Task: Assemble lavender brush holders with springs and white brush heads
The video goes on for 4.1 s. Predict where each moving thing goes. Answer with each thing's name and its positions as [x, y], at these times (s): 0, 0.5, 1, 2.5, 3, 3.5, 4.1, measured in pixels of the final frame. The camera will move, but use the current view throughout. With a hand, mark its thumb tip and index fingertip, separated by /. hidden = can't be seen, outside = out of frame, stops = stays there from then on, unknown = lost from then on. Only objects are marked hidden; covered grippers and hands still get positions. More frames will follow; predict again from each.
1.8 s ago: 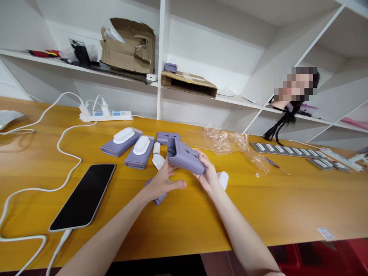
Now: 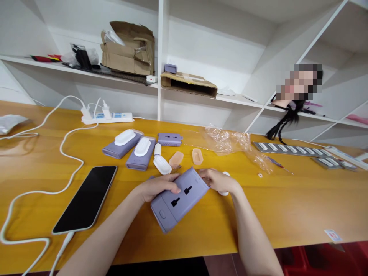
lavender brush holder with base: [179, 199] [180, 220] [181, 222] [181, 221] [182, 219] [187, 201] [182, 179]
white oval brush head: [225, 189] [225, 189] [225, 189] [225, 189] [218, 187] [218, 161] [188, 171]
left hand: [179, 192]/[188, 182] [188, 207]/[193, 201] [189, 210]/[197, 200] [189, 211]/[201, 194] [191, 206]/[196, 197] [193, 187]/[193, 184] [179, 167]/[178, 156]
right hand: [205, 183]/[198, 187] [202, 188]/[195, 186] [200, 184]/[194, 180] [159, 171]/[162, 160] [212, 167]/[222, 166] [215, 164]/[221, 158] [188, 172]/[193, 157]

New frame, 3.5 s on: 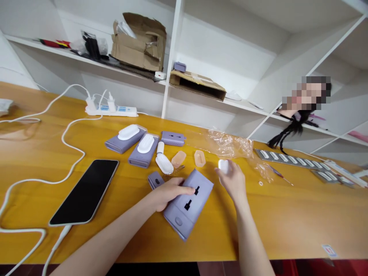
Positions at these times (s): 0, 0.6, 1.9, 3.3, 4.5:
lavender brush holder with base: [189, 204] [186, 181] [186, 185] [179, 173] [194, 206]
white oval brush head: [224, 166] [198, 175] [192, 176] [178, 163] [195, 210]
white cylindrical roller: [203, 185] [203, 185] [203, 185] [203, 185] [228, 177]
left hand: [197, 191]/[197, 187] [184, 168]/[183, 157] [187, 170]/[183, 160] [172, 159]/[176, 157] [194, 191]/[200, 182]
right hand: [218, 169]/[225, 163] [193, 175]/[199, 159] [206, 169]/[199, 156] [212, 168]/[209, 162] [228, 174]/[224, 163]

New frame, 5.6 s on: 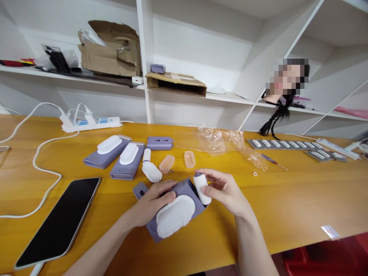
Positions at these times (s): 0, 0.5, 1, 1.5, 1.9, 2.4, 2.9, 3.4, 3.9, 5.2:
lavender brush holder with base: [175, 211] [175, 210] [174, 208] [173, 209] [173, 211] [173, 213] [171, 209] [169, 210] [171, 210] [173, 225]
white oval brush head: [175, 215] [174, 214] [175, 211] [175, 213] [174, 214] [174, 214] [172, 210] [170, 210] [173, 207] [175, 220]
white cylindrical roller: [202, 189] [201, 188] [200, 184] [199, 184] [195, 187] [195, 189] [194, 184] [189, 182] [189, 182] [199, 202]
left hand: [177, 192]/[186, 185] [175, 191]/[184, 186] [177, 188]/[183, 191] [176, 189]/[182, 192] [175, 189]/[182, 191] [175, 189]/[181, 196] [171, 186]/[178, 183] [170, 187]/[177, 181] [173, 185]/[179, 191] [179, 196]/[173, 206]
right hand: [201, 189]/[196, 173] [200, 188]/[195, 172] [199, 180]/[193, 170] [199, 179]/[192, 170] [196, 185]/[188, 169] [198, 191]/[188, 179] [195, 179]/[189, 170] [193, 182]/[185, 170] [192, 177]/[184, 173] [197, 170]/[195, 162]

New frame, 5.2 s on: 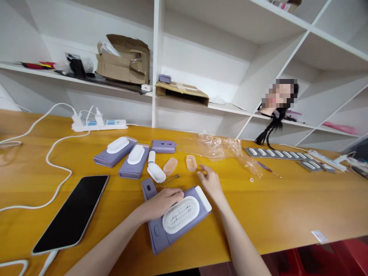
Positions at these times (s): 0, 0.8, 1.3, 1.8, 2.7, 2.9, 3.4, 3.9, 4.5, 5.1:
lavender brush holder with base: [179, 219] [173, 214] [173, 202] [173, 199] [174, 202] [179, 200] [179, 188] [198, 176] [209, 177] [195, 169]
white oval brush head: [181, 215] [179, 207] [176, 197] [176, 194] [181, 199] [186, 195] [185, 182] [202, 170] [213, 169] [206, 169]
white cylindrical roller: [203, 199] [198, 191] [194, 178] [191, 174] [192, 175] [191, 172] [182, 161] hidden hidden hidden
translucent oval cap: [191, 163] [201, 166] [199, 172] [192, 170] [192, 173] [191, 170] [182, 159] hidden hidden hidden
left hand: [184, 194]/[178, 203] [182, 188]/[178, 200] [177, 178]/[180, 187] [176, 177]/[177, 185] [179, 179]/[181, 189] [179, 178]/[185, 183] [175, 174]/[179, 171] [184, 185]/[186, 177] [190, 199]/[198, 196] [152, 162]/[154, 159]
right hand: [199, 172]/[197, 165] [203, 171]/[208, 162] [199, 180]/[201, 169] [200, 173]/[195, 169] [199, 178]/[191, 169] [198, 172]/[194, 167] [192, 179]/[190, 166] [204, 171]/[202, 163] [216, 168]/[213, 165] [200, 168]/[196, 158]

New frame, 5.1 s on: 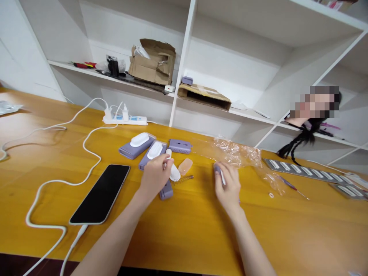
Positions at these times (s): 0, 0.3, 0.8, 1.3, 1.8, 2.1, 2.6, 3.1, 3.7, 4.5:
lavender brush holder with base: [219, 175] [232, 188] stops
lavender slotted holder shell: [181, 146] [181, 146] [181, 146] [181, 146] [186, 152] [190, 157] [188, 157] [188, 159] [204, 172] [200, 187]
lavender end cap with spring: [167, 191] [167, 191] [167, 191] [167, 191] [167, 191] [167, 191] [172, 193] [177, 196] [177, 178] [168, 168]
left hand: [173, 161]/[174, 158] [175, 167]/[174, 165] [179, 178]/[176, 169] [191, 162]/[187, 154] [193, 160]/[188, 149] [191, 168]/[190, 158] [170, 197]/[176, 176] [179, 203]/[182, 190] [176, 164]/[179, 166] [173, 163]/[169, 153]
right hand: [219, 174]/[215, 163] [195, 178]/[188, 171] [195, 176]/[190, 171] [195, 175]/[194, 163] [200, 173]/[197, 162] [199, 173]/[195, 163] [196, 172]/[192, 162] [202, 167]/[201, 157] [215, 168]/[221, 167] [208, 177]/[207, 159]

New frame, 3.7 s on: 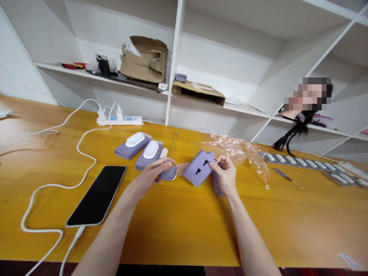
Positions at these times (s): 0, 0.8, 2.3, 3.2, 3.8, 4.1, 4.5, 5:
lavender slotted holder shell: [200, 168] [196, 182] [195, 194] [196, 197] stops
lavender end cap with spring: [168, 173] [160, 165] [173, 175] [176, 177] [176, 177] [176, 176] [178, 177] [174, 174]
left hand: [171, 161]/[174, 163] [168, 160]/[164, 151] [170, 188]/[180, 159] [177, 193]/[182, 160] [181, 190]/[183, 161] [181, 185]/[184, 162] [180, 186]/[185, 163] [178, 184]/[181, 163]
right hand: [211, 163]/[217, 162] [204, 172]/[202, 155] [193, 179]/[189, 164] [192, 182]/[187, 166] [191, 182]/[186, 166] [191, 181]/[186, 167] stops

